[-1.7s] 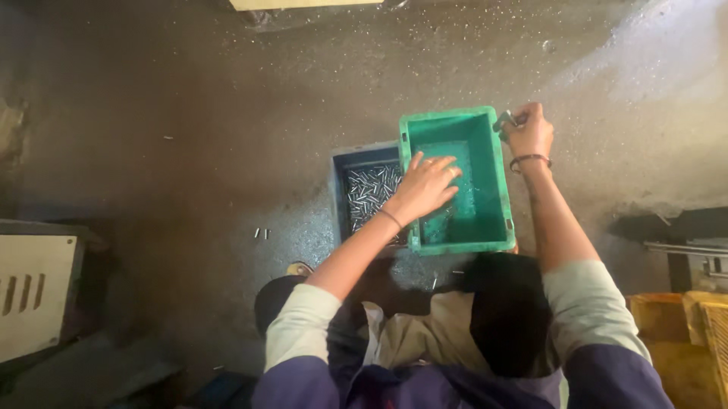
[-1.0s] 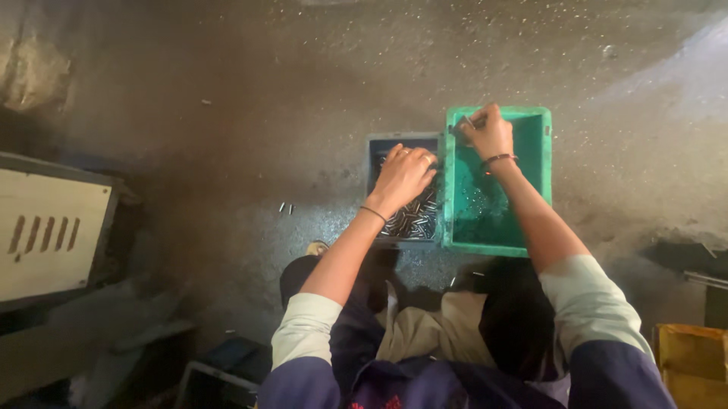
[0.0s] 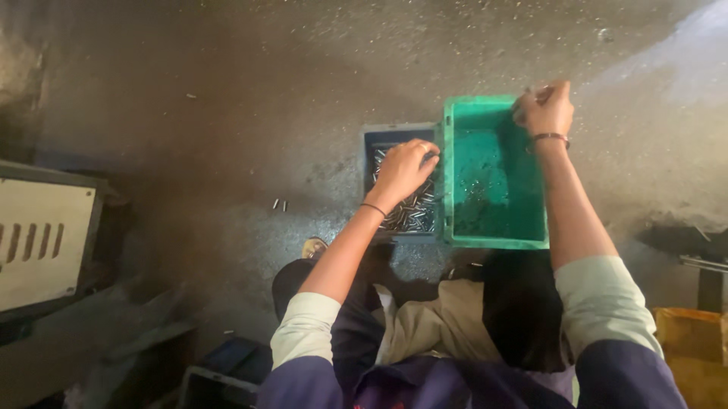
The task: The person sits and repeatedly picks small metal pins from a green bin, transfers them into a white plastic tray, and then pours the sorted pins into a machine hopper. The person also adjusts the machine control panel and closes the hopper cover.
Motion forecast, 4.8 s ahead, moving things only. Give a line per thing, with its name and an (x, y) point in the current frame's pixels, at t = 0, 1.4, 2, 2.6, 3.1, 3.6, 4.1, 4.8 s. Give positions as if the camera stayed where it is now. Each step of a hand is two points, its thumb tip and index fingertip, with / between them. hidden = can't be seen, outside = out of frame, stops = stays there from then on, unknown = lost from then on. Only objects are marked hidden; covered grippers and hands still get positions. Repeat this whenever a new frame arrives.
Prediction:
green plastic bin: (497, 173) (447, 20) (436, 25) (425, 31) stops
square metal gauge plate: hidden (381, 103) (418, 121) (427, 125) (406, 123) (412, 149) (428, 174) (403, 166)
small bunch of metal pins: (528, 98) hidden hidden hidden hidden hidden (441, 176) (431, 171)
left hand: (436, 160)/(435, 153) (391, 113)/(383, 107) (425, 130)/(413, 116) (431, 130)/(426, 126) (415, 130)/(407, 121) (418, 150)/(415, 142) (407, 148)/(431, 165) (382, 139)/(399, 162)
right hand: (523, 92)/(538, 87) (498, 56)/(496, 55) (465, 263)/(462, 264) (462, 266)/(465, 248) (434, 272)/(441, 254) (432, 247)/(425, 238) (442, 171)/(437, 163) (433, 180)/(427, 144)

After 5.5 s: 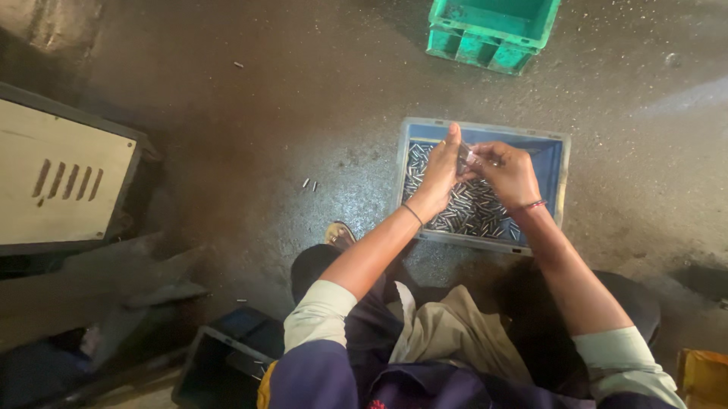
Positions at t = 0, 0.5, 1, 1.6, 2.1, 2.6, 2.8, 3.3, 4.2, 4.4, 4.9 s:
square metal gauge plate: (465, 158) (437, 156) (296, 149) (279, 153) (280, 152) (382, 150) (429, 163) (455, 161) (458, 162) (460, 161) (454, 158)
small bunch of metal pins: (480, 159) (454, 160) hidden hidden hidden hidden hidden hidden hidden hidden hidden
single metal pin: (306, 183) (306, 183) (306, 183) hidden hidden (418, 143) (454, 148) (468, 157) (469, 158) hidden hidden
single metal pin: (315, 186) (315, 186) hidden hidden hidden hidden hidden hidden hidden hidden (485, 163)
left hand: (449, 127)/(465, 154) (410, 125)/(427, 148) (261, 129)/(290, 148) (249, 139)/(281, 153) (250, 139)/(282, 152) (345, 126)/(375, 145) (404, 135)/(422, 158) (436, 125)/(453, 153) (439, 128)/(462, 153) (437, 123)/(455, 154) (435, 129)/(450, 147)
right hand: (472, 160)/(470, 151) (451, 169)/(451, 155) (320, 169)/(313, 175) (289, 169)/(259, 149) (307, 172)/(300, 176) (411, 151)/(407, 148) (455, 167)/(453, 157) (470, 171)/(465, 157) (467, 164)/(464, 156) (473, 164)/(467, 160) (483, 172)/(485, 134)

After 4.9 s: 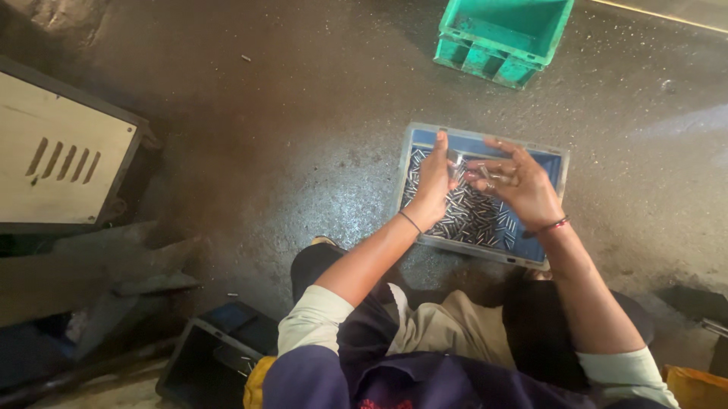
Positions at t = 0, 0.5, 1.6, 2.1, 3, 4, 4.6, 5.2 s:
square metal gauge plate: (456, 166) (460, 171) (443, 169) (457, 164) (435, 151) outside outside hidden
left hand: (440, 136)/(452, 155) (446, 139)/(460, 161) (428, 144)/(440, 161) (447, 158)/(456, 163) (442, 158)/(433, 154) outside outside unknown
right hand: (484, 181)/(488, 144) (479, 176)/(481, 164) (495, 176)/(495, 169) (433, 215)/(432, 210) (477, 164)/(478, 157) outside outside unknown

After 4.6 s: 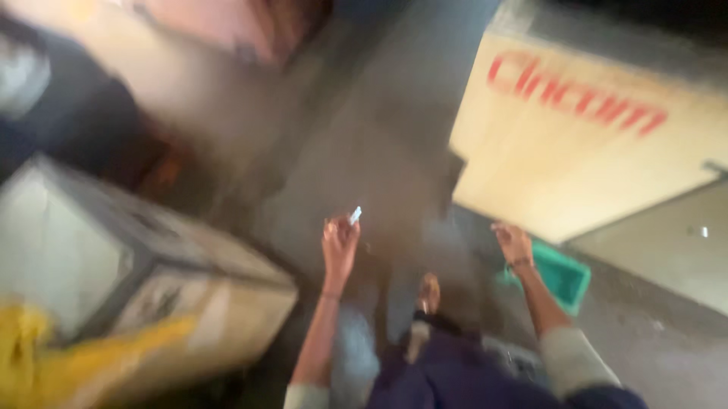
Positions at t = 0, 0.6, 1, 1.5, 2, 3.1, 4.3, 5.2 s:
square metal gauge plate: (355, 216) outside outside outside outside outside outside outside
left hand: (358, 224)/(352, 221) outside outside outside outside outside outside outside
right hand: (502, 212)/(499, 208) (682, 62)/(690, 54) (675, 54)/(680, 55) (684, 53)/(691, 47) (687, 50)/(695, 40) (694, 56)/(690, 57) (692, 67)/(694, 69) outside/(578, 6)

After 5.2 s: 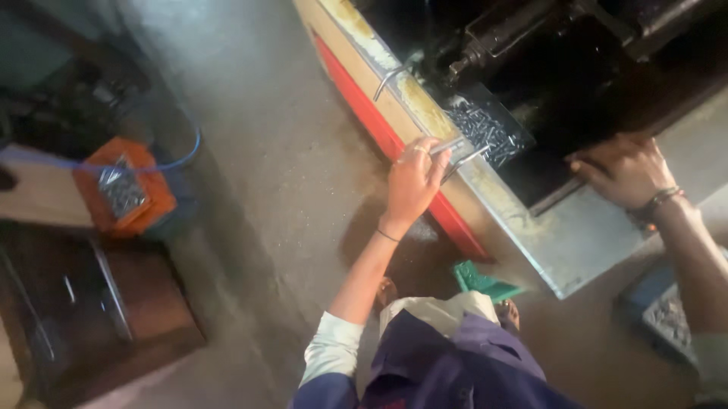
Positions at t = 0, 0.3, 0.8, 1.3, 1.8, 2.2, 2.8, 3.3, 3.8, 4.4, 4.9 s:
square metal gauge plate: (446, 148) (424, 115) (418, 29) (418, 26) (422, 32) (425, 46) (422, 37) (427, 38) (420, 42) stops
handful of metal pins: hidden hidden hidden hidden hidden hidden hidden (491, 124) (708, 299) (543, 287) (534, 274)
left hand: (449, 148)/(440, 139) (421, 121)/(420, 114) (416, 37)/(413, 31) (415, 29)/(413, 24) (421, 37)/(418, 29) (423, 51)/(419, 40) (421, 41)/(419, 31) (421, 40)/(419, 38) (420, 47)/(416, 43) (415, 51)/(408, 43) (419, 51)/(407, 43)
right hand: (575, 168)/(576, 156) (574, 170)/(575, 161) (475, 156)/(468, 133) (453, 137)/(457, 122) (458, 152)/(464, 141) (454, 156)/(462, 145) (456, 146)/(460, 140) (482, 124)/(488, 118) (676, 299)/(685, 295) (532, 281)/(540, 280) (537, 275)/(553, 269)

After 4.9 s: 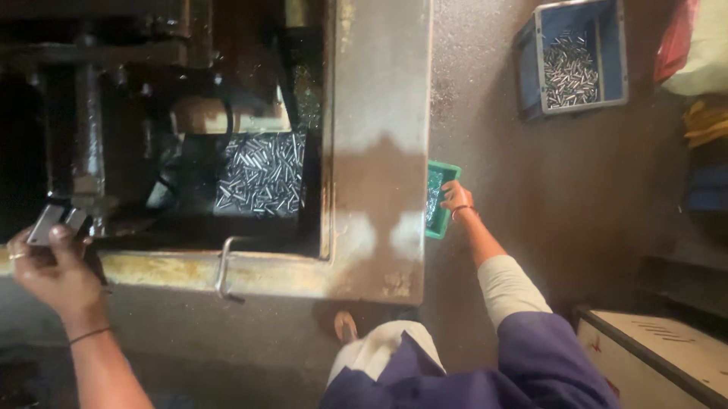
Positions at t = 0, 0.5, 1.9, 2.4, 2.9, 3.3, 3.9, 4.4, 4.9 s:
square metal gauge plate: (58, 225) (53, 226) (45, 231) (48, 230) (36, 235) (52, 233) (57, 225) (53, 232) (52, 231)
handful of metal pins: hidden hidden hidden hidden hidden (239, 185) (509, 204) (443, 208) hidden
left hand: (62, 234)/(48, 233) (51, 229)/(46, 224) (50, 238)/(35, 231) (48, 238)/(43, 231) (41, 240)/(26, 236) (55, 239)/(43, 235) (58, 229)/(55, 229) (58, 235)/(46, 236) (51, 233)/(42, 230)
right hand: (433, 203)/(439, 184) (457, 148)/(454, 149) (276, 194)/(284, 181) (275, 190)/(280, 178) (265, 195)/(268, 181) (226, 190)/(226, 161) (489, 215)/(497, 196) (435, 212)/(441, 201) (483, 136)/(473, 128)

